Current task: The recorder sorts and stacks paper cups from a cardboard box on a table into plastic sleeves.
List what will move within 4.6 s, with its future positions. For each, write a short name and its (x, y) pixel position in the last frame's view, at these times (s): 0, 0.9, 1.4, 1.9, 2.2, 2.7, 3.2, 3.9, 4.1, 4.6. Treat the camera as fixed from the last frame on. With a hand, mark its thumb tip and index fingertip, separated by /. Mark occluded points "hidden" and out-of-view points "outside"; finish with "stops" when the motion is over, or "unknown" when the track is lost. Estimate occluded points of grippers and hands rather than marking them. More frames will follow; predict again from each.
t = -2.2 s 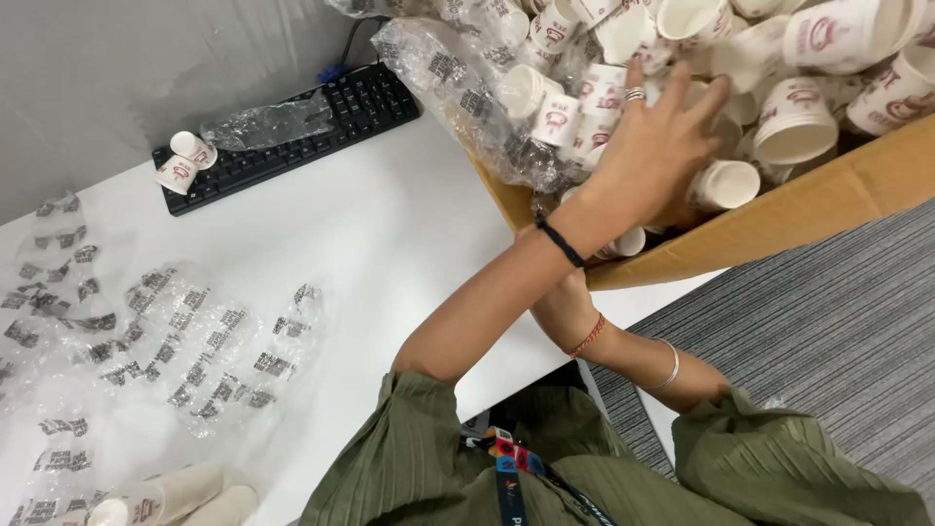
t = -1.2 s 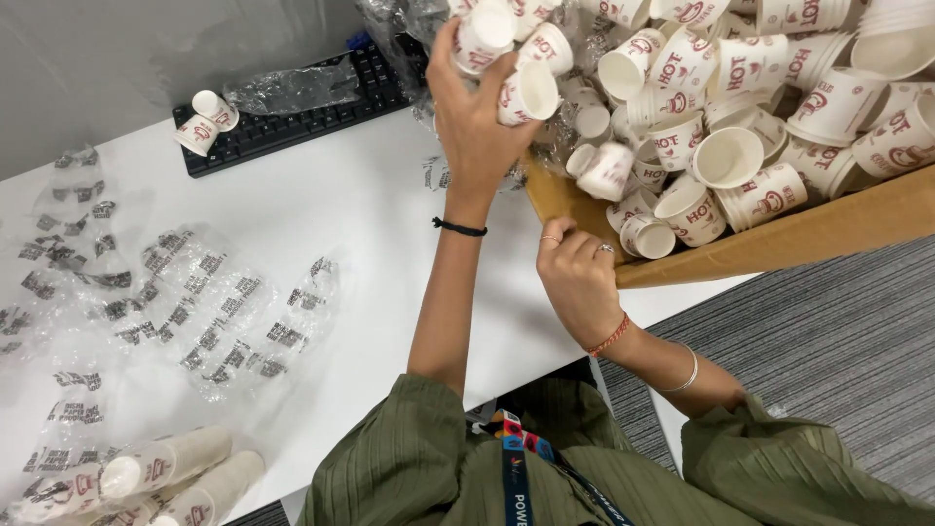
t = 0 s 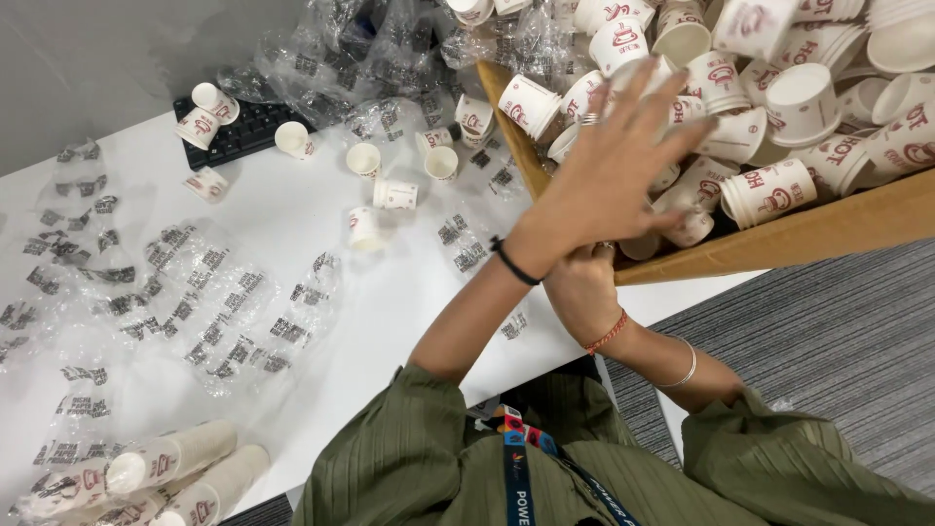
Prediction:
brown cardboard box: (730, 146) (745, 143) (744, 137) (754, 141) (749, 144) stops
left hand: (687, 193)/(691, 107) (532, 77)/(533, 66) (704, 192)/(764, 102) (628, 102)/(641, 86) (543, 76)/(549, 58) (692, 200)/(748, 112) (646, 128)/(653, 103) (580, 92)/outside (666, 165)/(715, 77) (572, 58)/(562, 28)
right hand: (564, 256)/(572, 241) (588, 226)/(594, 221) (578, 245)/(592, 234) (586, 228)/(595, 226) (588, 222)/(599, 221) (585, 241)/(602, 235) (587, 237)/(593, 240) (587, 230)/(594, 223) (585, 236)/(591, 235) (578, 220)/(595, 225)

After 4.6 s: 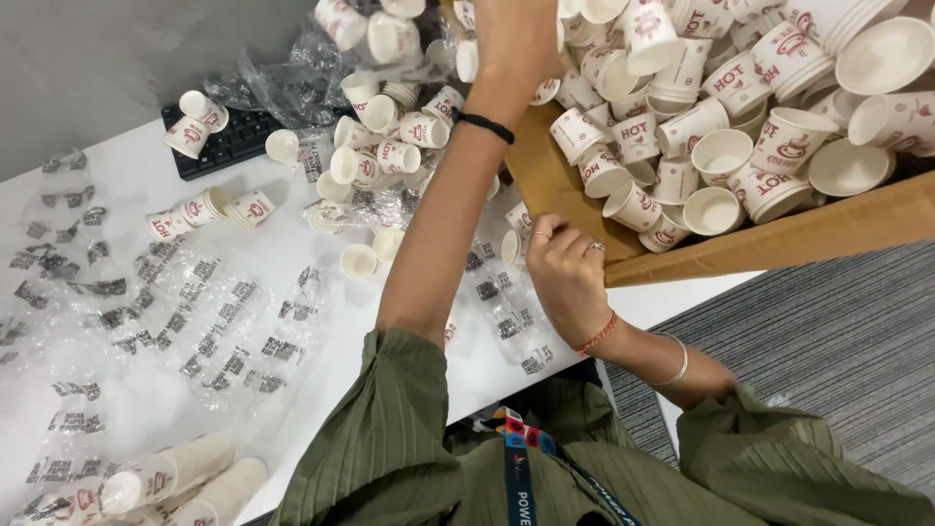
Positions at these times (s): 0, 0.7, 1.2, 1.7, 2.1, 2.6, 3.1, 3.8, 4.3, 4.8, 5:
brown cardboard box: (719, 143) (715, 138) (713, 144) (706, 146) (767, 145) (764, 149) (700, 143) stops
white paper cup with red print: hidden hidden hidden hidden hidden hidden hidden (296, 312) (296, 312) (315, 316) (337, 308)
clear printed plastic sleeve: (507, 311) (507, 311) (507, 311) (507, 311) (507, 311) (507, 311) (507, 311) (394, 248) (317, 197) (345, 241) (325, 247)
left hand: (549, 59)/(537, 29) (632, 143)/(658, 99) (546, 100)/(536, 54) (420, 79)/(419, 37) (431, 130)/(390, 45) (399, 258)/(356, 225) (448, 345)/(414, 289) (428, 271)/(356, 234) (317, 221)/(254, 219) (366, 258)/(367, 241) (408, 278)/(377, 245)
right hand: (558, 224)/(575, 228) (564, 237)/(572, 227) (555, 223)/(572, 224) (573, 217)/(583, 219) (636, 191)/(675, 208) (805, 130)/(832, 132) (763, 158)/(774, 123) (439, 256)/(450, 175) (473, 180)/(503, 99) (408, 291)/(388, 239) (419, 267)/(411, 234)

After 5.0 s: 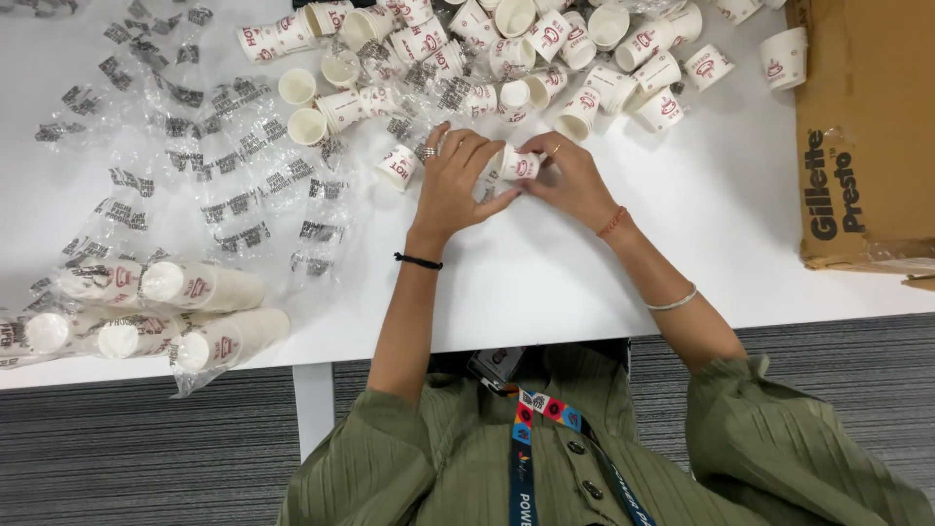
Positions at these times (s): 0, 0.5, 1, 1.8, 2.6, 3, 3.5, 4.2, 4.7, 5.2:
white paper cup with red print: (519, 164) (553, 120) (528, 151) (517, 177) (508, 192) stops
white paper cup with red print: (580, 110) (580, 110) (580, 110) (580, 110) (541, 148) (529, 162) (524, 155) (568, 129) (481, 145) (515, 172)
white paper cup with red print: hidden hidden hidden hidden (566, 151) (555, 165) (552, 161) (594, 135) (612, 92) (557, 128)
clear printed plastic sleeve: (453, 131) (407, 94) (412, 75) stops
left hand: (516, 189)/(500, 146) (455, 123)/(417, 103) (528, 187)/(504, 129) (520, 218)/(511, 153) (496, 161)/(493, 123) (514, 169)/(511, 135) (516, 168)/(511, 125) (540, 203)/(526, 134) (487, 167)/(465, 132) (531, 204)/(511, 133)
right hand: (520, 186)/(523, 150) (551, 139)/(571, 105) (540, 161)/(547, 123) (528, 191)/(521, 168) (578, 131)/(573, 122) (562, 146)/(551, 142) (555, 141)/(555, 138) (588, 120)/(591, 108) (613, 103)/(618, 55) (577, 128)/(580, 84)

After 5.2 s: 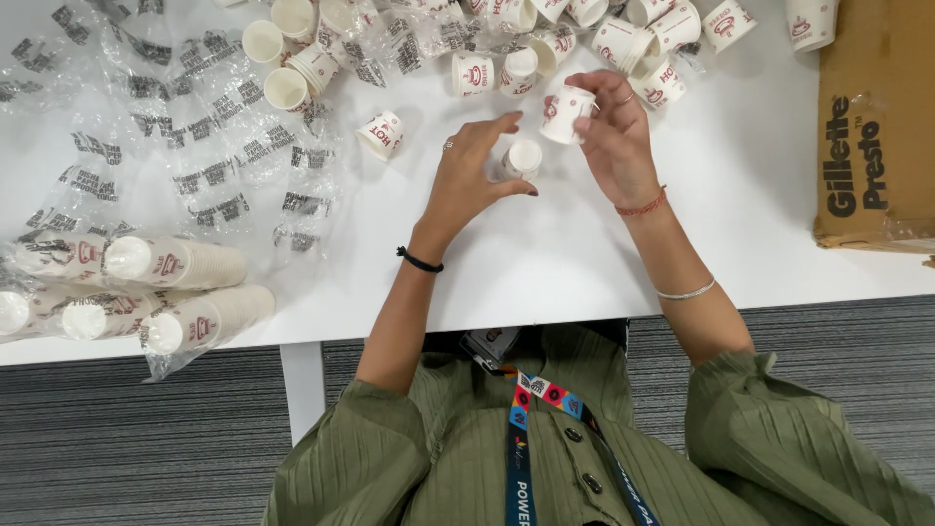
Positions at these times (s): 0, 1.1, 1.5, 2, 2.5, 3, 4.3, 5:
white paper cup with red print: (567, 114) (509, 170) (509, 170) (509, 170) (509, 170) (509, 170) (509, 170) hidden
white paper cup with red print: hidden hidden hidden hidden (269, 101) (277, 68) (489, 138) (504, 168)
white paper cup with red print: hidden hidden hidden hidden hidden hidden (532, 133) (528, 161)
left hand: (535, 193)/(517, 117) (249, 104)/(193, 123) (127, 74)/(143, 82) unknown
right hand: (588, 115)/(593, 67) (543, 140)/(559, 100) (554, 138)/(573, 97) (561, 138)/(582, 96) (554, 136)/(571, 100) (558, 136)/(565, 112) (537, 145)/(537, 115) (516, 198)/(536, 135)

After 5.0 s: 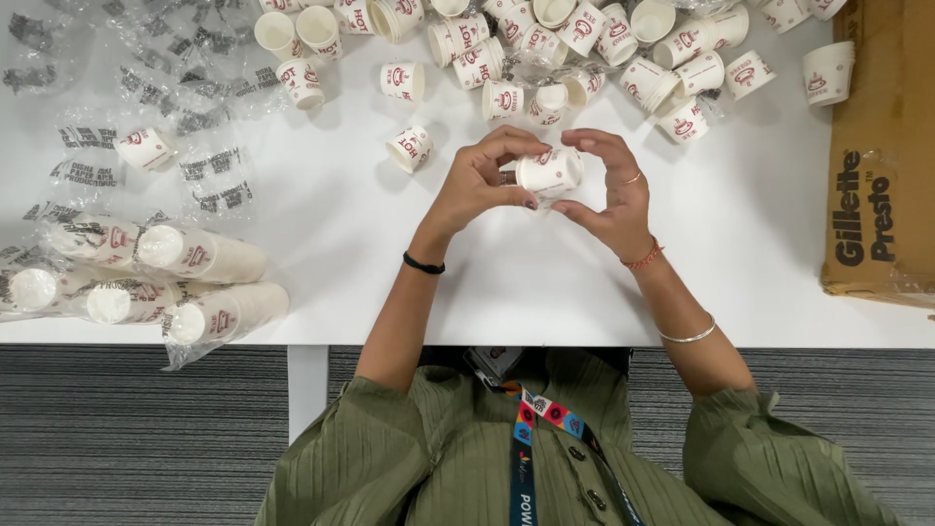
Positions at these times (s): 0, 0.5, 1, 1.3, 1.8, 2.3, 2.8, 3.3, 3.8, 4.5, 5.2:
white paper cup with red print: (542, 174) (516, 141) (530, 163) (566, 180) (532, 185) (532, 193) (532, 193) (532, 193) hidden hidden hidden
white paper cup with red print: (567, 168) (568, 168) (547, 188) hidden hidden hidden hidden hidden hidden hidden hidden
white paper cup with red print: (145, 149) (145, 149) (145, 149) (145, 149) (145, 149) (126, 159) (348, 37) (570, 168) (548, 183) hidden hidden
white paper cup with red print: (409, 148) (409, 148) (409, 148) (409, 148) (409, 148) (409, 148) (409, 148) (445, 141) (488, 133) (547, 175) hidden
white paper cup with red print: (682, 121) (682, 121) (682, 121) (682, 121) (682, 121) (682, 121) (682, 121) (682, 121) (682, 121) (658, 102) (551, 175)
left hand: (534, 201)/(543, 147) (511, 163)/(509, 105) (512, 157)/(509, 115) (518, 163)/(520, 128) (207, 103)/(130, 106) (126, 111)/(144, 134) (350, 73)/(352, 62) (454, 149)/(427, 108) (509, 146)/(483, 93) (573, 215)/(547, 110) (560, 219)/(542, 112)
right hand: (552, 204)/(579, 144) (569, 185)/(591, 151) (539, 214)/(558, 161) (552, 200)/(580, 172) (531, 202)/(542, 169) (551, 185)/(563, 162) (549, 184)/(566, 156) (562, 185)/(605, 151) (599, 149)/(605, 134) (645, 119)/(677, 93) (561, 189)/(562, 164)

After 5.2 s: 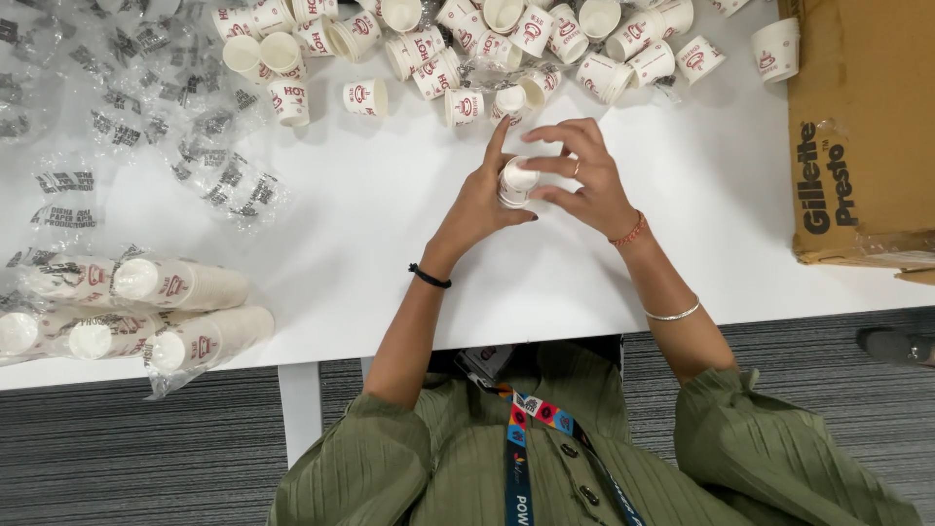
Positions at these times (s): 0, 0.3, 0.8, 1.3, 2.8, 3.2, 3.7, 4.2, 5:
white paper cup with red print: (602, 77) (602, 77) (571, 111) (493, 163) (500, 258) (492, 226) (505, 170) (515, 182) (515, 182)
white paper cup with red print: hidden hidden (598, 109) (572, 107) (587, 240) (551, 220) hidden hidden hidden
white paper cup with red print: hidden hidden hidden hidden hidden (600, 207) (600, 207) (589, 152) (549, 177)
white paper cup with red print: (465, 105) (465, 105) (465, 105) (465, 105) (465, 105) (465, 105) (465, 105) (465, 105) (462, 143)
left hand: (536, 220)/(505, 115) (541, 213)/(498, 106) (515, 168)/(505, 127) (512, 179)/(479, 149) (501, 271)/(505, 250) (483, 223)/(497, 221) (514, 191)/(495, 145) (538, 204)/(499, 140) (440, 168)/(446, 175)
right hand: (531, 191)/(528, 167) (608, 111)/(614, 92) (606, 122)/(623, 111) (591, 130)/(602, 117) (580, 274)/(576, 229) (533, 269)/(539, 215) (511, 213)/(524, 177) (564, 183)/(572, 131) (546, 205)/(567, 159)

